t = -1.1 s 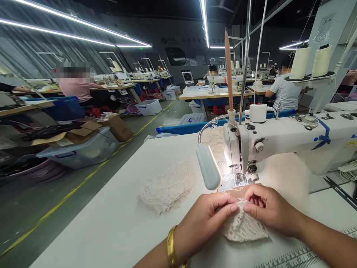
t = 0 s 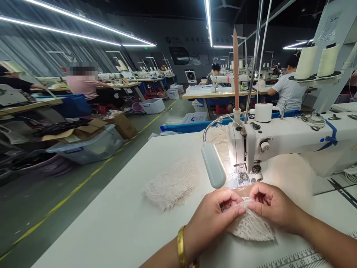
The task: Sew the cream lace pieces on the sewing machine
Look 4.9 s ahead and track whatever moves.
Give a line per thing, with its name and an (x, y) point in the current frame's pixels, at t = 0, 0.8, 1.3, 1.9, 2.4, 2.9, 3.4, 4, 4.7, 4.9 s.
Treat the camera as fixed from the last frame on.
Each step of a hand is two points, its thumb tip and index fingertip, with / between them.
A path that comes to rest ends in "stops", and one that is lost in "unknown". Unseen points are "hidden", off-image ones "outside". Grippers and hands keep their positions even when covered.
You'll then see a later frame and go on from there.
cream lace piece: (250, 222) (229, 259) (233, 214) (234, 211) (233, 213) (233, 214) (230, 214) stops
left hand: (244, 208)/(242, 210) (233, 225)/(227, 244) (243, 197)/(235, 194) (231, 180)/(231, 187) (227, 194)/(229, 199) (228, 197)/(226, 209) (230, 182)/(227, 188) (232, 189)/(230, 182) (228, 185)/(233, 189) (225, 188)/(230, 195)
right hand: (246, 205)/(253, 205) (245, 242)/(256, 248) (253, 208)/(261, 214) (259, 209)/(245, 214) (258, 209)/(241, 211) stops

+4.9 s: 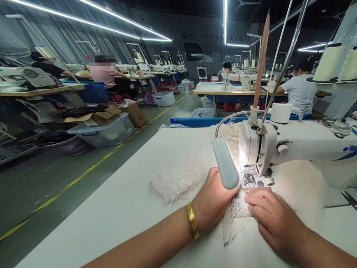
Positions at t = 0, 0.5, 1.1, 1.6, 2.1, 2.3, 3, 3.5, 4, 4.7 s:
cream lace piece: (235, 214) (239, 216) (239, 209) (238, 205) (238, 203) (238, 203) (242, 195) (241, 192) (243, 192) (242, 187)
left hand: (231, 187)/(235, 196) (236, 199)/(237, 204) (240, 197)/(242, 194) (239, 192)/(241, 189) (238, 193)/(242, 189) (239, 192)/(241, 190) (240, 199)/(242, 207) (238, 188)/(240, 196) (239, 197)/(243, 207) (242, 191)/(244, 200)
right hand: (264, 215)/(246, 216) (263, 214)/(247, 214) (264, 213)/(246, 212) (264, 211)/(250, 212) (263, 212)/(248, 211) (263, 212)/(249, 213) (262, 210)/(246, 209) (259, 207)/(246, 204) (260, 207)/(247, 208) (257, 200)/(246, 195)

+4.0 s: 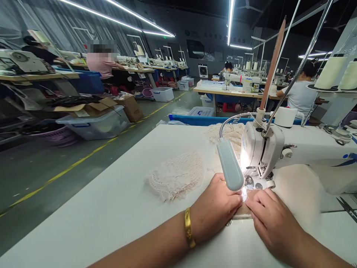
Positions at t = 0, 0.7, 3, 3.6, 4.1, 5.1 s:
cream lace piece: (244, 194) (243, 188) (222, 185) stops
cream lace piece: hidden hidden (180, 183) (239, 243) (234, 242) (232, 225)
left hand: (238, 198)/(241, 209) (241, 192)/(242, 202) (179, 167)/(182, 173) (225, 231)/(222, 229) (213, 224)/(224, 213) (219, 235)/(219, 231)
right hand: (258, 209)/(245, 211) (255, 202)/(244, 196) unknown

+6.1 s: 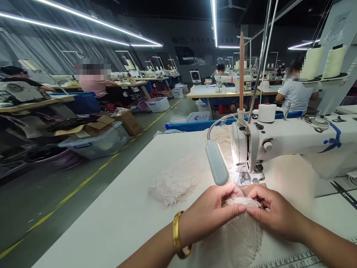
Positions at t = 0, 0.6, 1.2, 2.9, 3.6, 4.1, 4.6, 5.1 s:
cream lace piece: (242, 227) (247, 226) (248, 223) (229, 214) (235, 218) (236, 204) stops
left hand: (246, 204)/(241, 207) (247, 200)/(244, 205) (245, 201)/(240, 208) (234, 176)/(231, 177) (237, 193)/(235, 204) (240, 194)/(239, 190) (239, 193)/(242, 186) (237, 194)/(241, 186)
right hand: (246, 210)/(250, 210) (248, 201)/(253, 205) (247, 201)/(252, 203) (257, 211)/(243, 216) (256, 210)/(244, 216) (254, 204)/(249, 215) (254, 204)/(246, 211) (254, 205)/(243, 206)

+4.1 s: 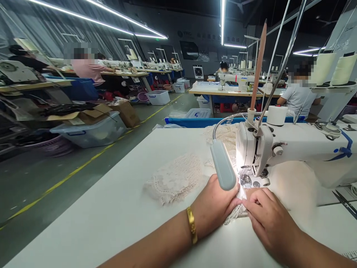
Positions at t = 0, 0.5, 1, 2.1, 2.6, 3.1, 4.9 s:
cream lace piece: (237, 208) (237, 207) (235, 207) (239, 196) (240, 193) (238, 188) (213, 188)
left hand: (240, 197)/(240, 193) (239, 196)/(243, 189) (238, 197)/(242, 189) (237, 196)/(241, 204) unknown
right hand: (255, 209)/(249, 220) (255, 209)/(247, 216) (255, 210)/(243, 211) (256, 205)/(244, 205) (255, 204)/(243, 204) (254, 198)/(244, 191) unknown

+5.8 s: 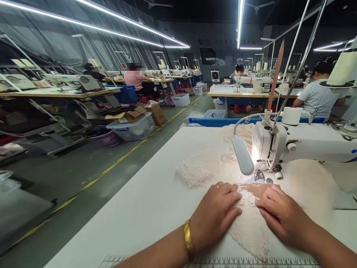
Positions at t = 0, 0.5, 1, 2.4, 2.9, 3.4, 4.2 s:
cream lace piece: (249, 223) (251, 222) (256, 217) (254, 230) (242, 208) (242, 200) (247, 202)
left hand: (239, 209)/(241, 206) (246, 199)/(244, 208) (258, 190)/(253, 200) (255, 209)/(250, 224) (257, 190)/(249, 188) (248, 167)/(242, 170) (243, 181)/(246, 189)
right hand: (263, 207)/(255, 209) (263, 209)/(265, 220) (260, 204)/(260, 202) (263, 226)/(271, 231) (266, 203)/(274, 211) (272, 205)/(261, 208) (273, 206)/(255, 202)

